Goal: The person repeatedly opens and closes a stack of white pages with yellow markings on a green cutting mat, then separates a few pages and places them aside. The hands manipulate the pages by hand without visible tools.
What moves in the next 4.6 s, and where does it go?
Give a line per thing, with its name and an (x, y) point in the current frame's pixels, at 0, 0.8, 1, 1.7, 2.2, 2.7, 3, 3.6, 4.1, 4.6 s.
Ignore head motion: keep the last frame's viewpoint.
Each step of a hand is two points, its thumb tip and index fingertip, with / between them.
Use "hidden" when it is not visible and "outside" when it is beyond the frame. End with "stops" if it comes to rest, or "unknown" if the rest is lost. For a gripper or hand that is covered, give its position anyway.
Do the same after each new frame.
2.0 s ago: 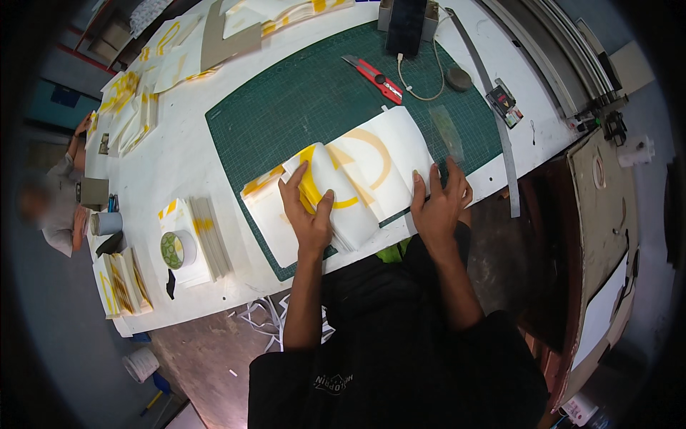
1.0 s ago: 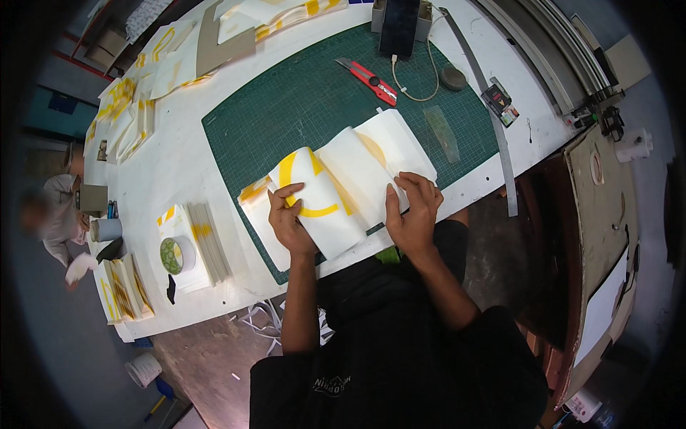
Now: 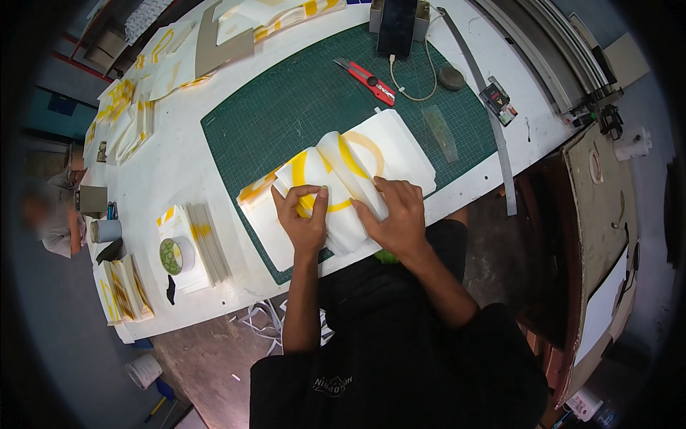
left hand: (324, 191)/(318, 191) (319, 191)/(306, 186) (315, 193)/(278, 166) (316, 197)/(277, 165) (316, 198)/(277, 165) (316, 196)/(278, 165) (316, 196)/(278, 165) (320, 196)/(314, 186) (323, 193)/(295, 172) (325, 193)/(282, 166)
right hand: (366, 199)/(377, 177) (382, 204)/(393, 186) (409, 183)/(425, 170) (417, 173)/(430, 162) (405, 173)/(418, 164) (419, 166)/(427, 161) (397, 184)/(402, 178) (349, 220)/(356, 202) (406, 179)/(424, 166) (386, 195)/(395, 178)

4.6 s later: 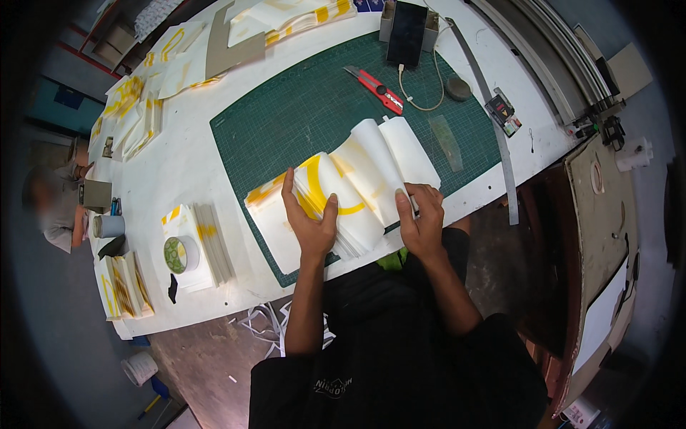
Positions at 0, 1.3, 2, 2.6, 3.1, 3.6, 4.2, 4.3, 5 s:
left hand: (332, 199)/(290, 170) (323, 194)/(311, 186) (316, 195)/(316, 188) (323, 195)/(309, 186) (320, 197)/(286, 172) (321, 196)/(286, 171) (323, 199)/(277, 171) (320, 198)/(276, 172) (324, 196)/(294, 175)
right hand: (392, 202)/(401, 186) (406, 194)/(424, 179) (381, 204)/(397, 190) (403, 194)/(420, 181) (416, 187)/(430, 178) (394, 200)/(403, 190) (373, 221)/(385, 200) (373, 217)/(389, 194) (408, 192)/(428, 182)

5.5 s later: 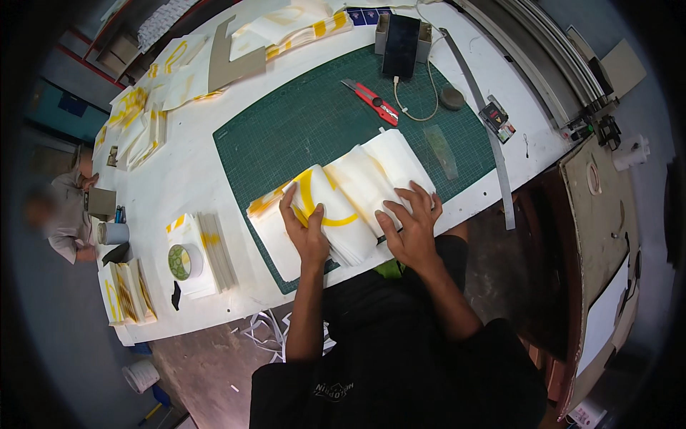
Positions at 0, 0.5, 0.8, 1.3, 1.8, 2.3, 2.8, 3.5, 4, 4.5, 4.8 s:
left hand: (319, 208)/(298, 184) (332, 205)/(324, 202) (330, 204)/(324, 200) (330, 205)/(325, 200) (324, 204)/(308, 190) (319, 206)/(281, 178) (317, 204)/(287, 179) (307, 214)/(309, 200) (327, 206)/(321, 202) (318, 199)/(309, 193) (318, 205)/(310, 190)
right hand: (377, 220)/(386, 206) (362, 248)/(368, 223) (380, 212)/(395, 191) (372, 218)/(378, 210) (376, 227)/(381, 216) (415, 198)/(429, 187) (383, 226)/(389, 212) (378, 217)/(389, 190) (351, 243)/(353, 225) (419, 198)/(434, 186) (417, 199)/(428, 187)

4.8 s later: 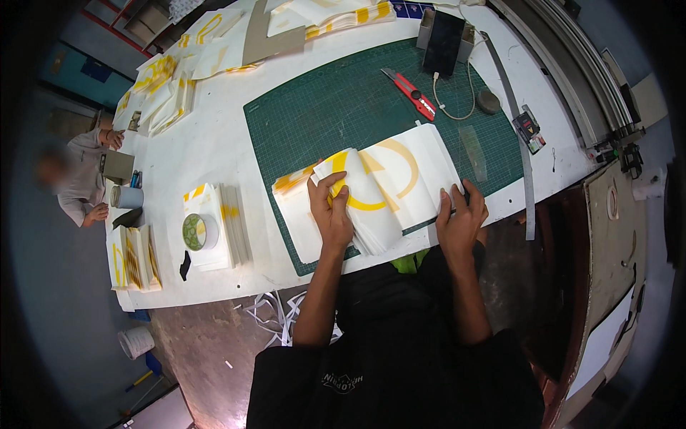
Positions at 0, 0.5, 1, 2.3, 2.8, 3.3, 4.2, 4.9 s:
left hand: (346, 189)/(340, 174) (354, 191)/(340, 172) (347, 192)/(340, 173) (347, 193)/(340, 174) (348, 192)/(341, 173) (348, 193)/(341, 173) (349, 193)/(342, 173) (361, 191)/(349, 185)
right hand: (444, 196)/(456, 187) (442, 195)/(457, 184) (436, 196)/(452, 187) (455, 188)/(459, 184) (419, 207)/(425, 191) (407, 212)/(433, 188) (410, 212)/(416, 201) (395, 227)/(406, 207)

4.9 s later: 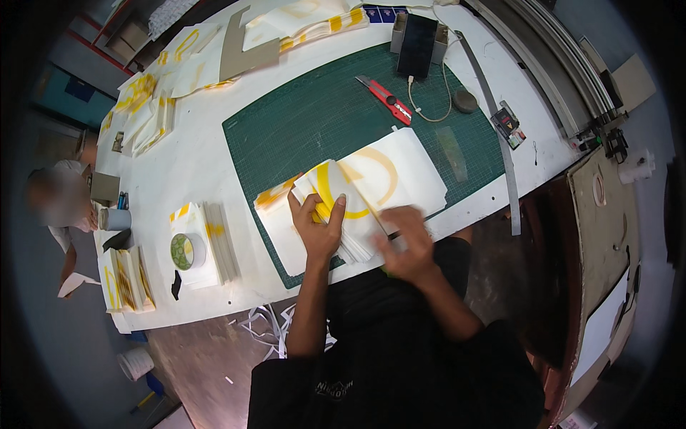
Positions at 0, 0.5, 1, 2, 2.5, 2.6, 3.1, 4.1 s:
left hand: (341, 201)/(328, 196) (329, 200)/(320, 184) (323, 200)/(323, 188) (323, 201)/(322, 188) (325, 201)/(328, 190) (325, 201)/(330, 192) (336, 201)/(325, 200) (325, 199)/(321, 193)
right hand: (377, 234)/(386, 214) (413, 201)/(426, 189) (403, 209)/(426, 193) (403, 203)/(418, 192) (403, 201)/(415, 186) (396, 204)/(409, 187) (423, 196)/(439, 187) (389, 227)/(395, 206)

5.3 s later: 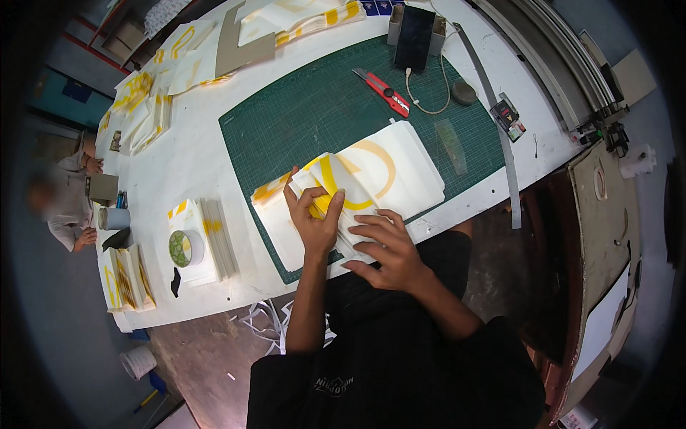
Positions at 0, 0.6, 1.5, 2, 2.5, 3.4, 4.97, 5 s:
left hand: (336, 193)/(329, 191) (322, 194)/(317, 179) (328, 194)/(320, 183) (328, 193)/(320, 183) (321, 199)/(323, 190) (327, 195)/(322, 182) stops
right hand: (355, 255)/(364, 240) (422, 192)/(435, 182) (431, 183)/(442, 177) (397, 211)/(402, 205) (380, 206)/(390, 189) (407, 197)/(428, 184) (403, 191)/(427, 175) (410, 185)/(432, 172)

